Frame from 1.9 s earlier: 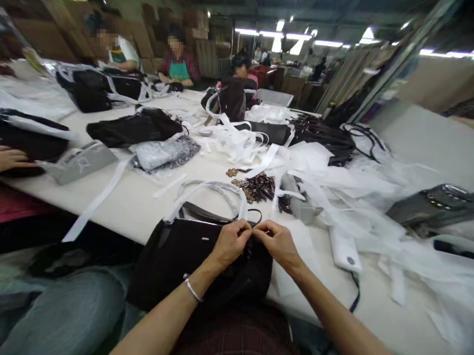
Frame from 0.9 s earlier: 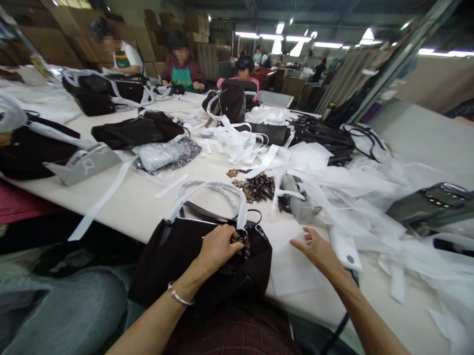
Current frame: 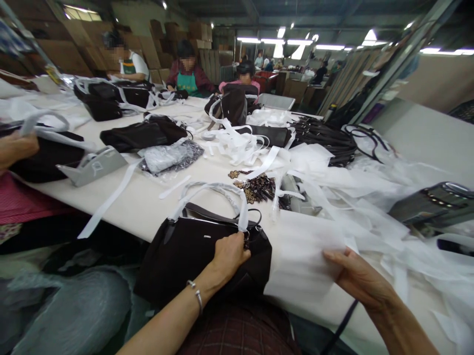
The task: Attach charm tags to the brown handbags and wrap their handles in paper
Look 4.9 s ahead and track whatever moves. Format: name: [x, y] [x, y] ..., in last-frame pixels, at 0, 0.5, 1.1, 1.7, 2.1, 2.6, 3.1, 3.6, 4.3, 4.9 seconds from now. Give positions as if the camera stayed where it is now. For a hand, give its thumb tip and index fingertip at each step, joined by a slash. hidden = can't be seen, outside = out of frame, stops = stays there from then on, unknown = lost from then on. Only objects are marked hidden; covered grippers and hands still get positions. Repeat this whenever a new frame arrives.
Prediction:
white wrapping paper sheet: [304, 260] [221, 304] [211, 285] [208, 276] [215, 293] [217, 293] [216, 279] [215, 276] [199, 283] [200, 292]
leopard flower charm tag: [245, 243] [236, 242] [223, 242] [223, 250] [229, 259] hidden hidden hidden hidden hidden
left hand: [245, 249]/[243, 242] [233, 229]/[234, 227] [226, 238]/[227, 231] [213, 236]/[207, 229] [223, 253]/[231, 241] [222, 267]/[233, 254] [204, 272]/[200, 277] [231, 247]/[229, 247] [225, 254]/[221, 253] [228, 266]/[226, 257]
right hand: [323, 251]/[314, 244] [243, 286]/[238, 266] [233, 236]/[226, 240] [229, 236]/[226, 234] [229, 240]/[231, 240] [229, 240]/[233, 245] [230, 241]/[230, 240] [230, 241]/[226, 242] [232, 259]/[217, 258] [225, 260]/[225, 247]

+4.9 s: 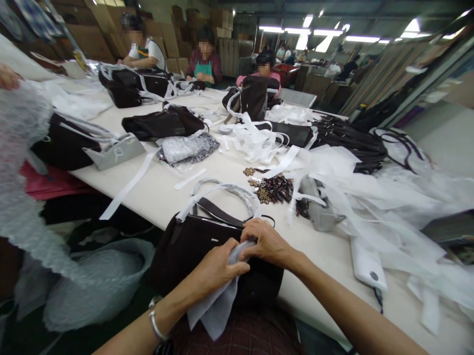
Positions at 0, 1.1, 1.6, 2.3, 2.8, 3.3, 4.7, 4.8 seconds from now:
white wrapping paper sheet: [218, 291] [223, 271] [224, 271] [226, 273] [221, 282] [220, 282] [201, 295] [205, 287]
left hand: [244, 266]/[241, 256] [244, 251]/[241, 253] [244, 252]/[241, 253] [242, 252]/[240, 256] [240, 251]/[236, 258] [240, 252]/[240, 255] [202, 290]/[215, 278] [207, 294]/[213, 282]
right hand: [241, 259]/[241, 246] [354, 199]/[358, 197] [333, 205]/[332, 209] [299, 238]/[296, 234] [242, 245]/[245, 246] [242, 252]/[236, 241] [207, 289]/[209, 268] [208, 286]/[216, 268]

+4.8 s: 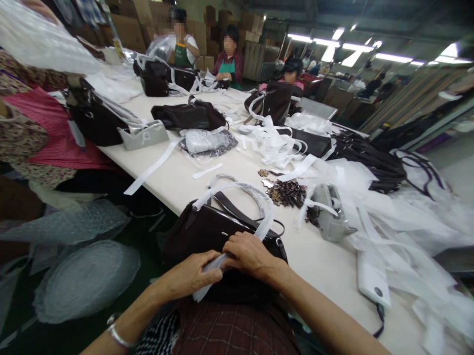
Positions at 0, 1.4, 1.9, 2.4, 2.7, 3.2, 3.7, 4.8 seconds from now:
dark brown handbag: [221, 247] [221, 247] [221, 247] [221, 247] [221, 247] [228, 253] [204, 179] [169, 120]
dark brown handbag: [309, 143] [309, 143] [309, 143] [309, 143] [309, 143] [309, 143] [309, 143] [298, 145]
white wrapping paper sheet: [213, 270] [223, 263] [224, 265] [224, 267] [226, 264] [183, 137] stops
left hand: [220, 274]/[223, 266] [222, 271]/[220, 271] [222, 276]/[218, 272] [218, 280]/[220, 271] [223, 283]/[224, 273] [185, 230]/[175, 218] [145, 138]/[128, 131] unknown

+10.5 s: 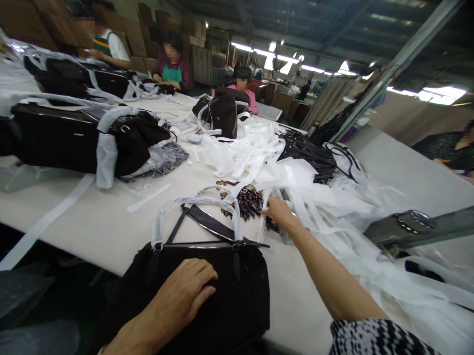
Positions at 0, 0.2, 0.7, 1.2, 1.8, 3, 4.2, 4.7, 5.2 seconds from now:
leopard flower charm tag: hidden hidden hidden hidden hidden hidden [237, 280] [234, 278] [229, 271]
narrow white paper strip: [264, 207] [268, 209] [273, 212] hidden hidden hidden hidden hidden hidden
left hand: [211, 287]/[217, 283] [223, 271]/[227, 271] [266, 233]/[266, 235] [256, 236]/[258, 231] [122, 252]/[119, 241] [168, 266]/[181, 258] [184, 267]/[192, 268] [197, 269]/[204, 267] [207, 264]/[215, 265]
right hand: [264, 212]/[267, 209] [266, 209]/[268, 208] [275, 199]/[280, 203] [269, 202]/[274, 208] [267, 213]/[270, 206] unknown

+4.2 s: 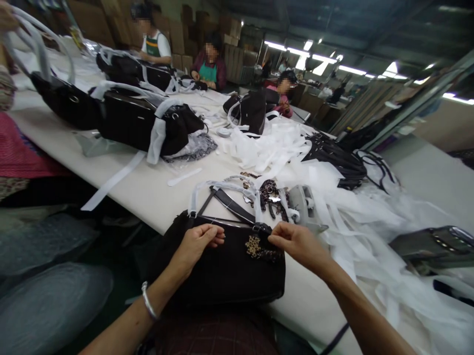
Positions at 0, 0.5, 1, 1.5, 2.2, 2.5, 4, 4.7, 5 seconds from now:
leopard flower charm tag: [259, 248] [253, 251] [256, 236] [253, 239] [252, 240] [246, 248] [263, 261] [261, 258] [264, 256]
left hand: [219, 227]/[223, 232] [229, 231]/[233, 233] [239, 228]/[243, 233] [247, 239]/[250, 237] [240, 233]/[240, 237] [240, 232]/[238, 235] [243, 229]/[245, 234] [254, 234]/[253, 239] [261, 234]/[258, 237]
right hand: [269, 240]/[273, 244] [256, 255]/[253, 244] [264, 232]/[263, 231] [260, 233]/[261, 233] [259, 231]/[258, 222] [250, 243]/[251, 232] [260, 239]/[259, 247] [258, 238]/[258, 244] [263, 237]/[264, 244]

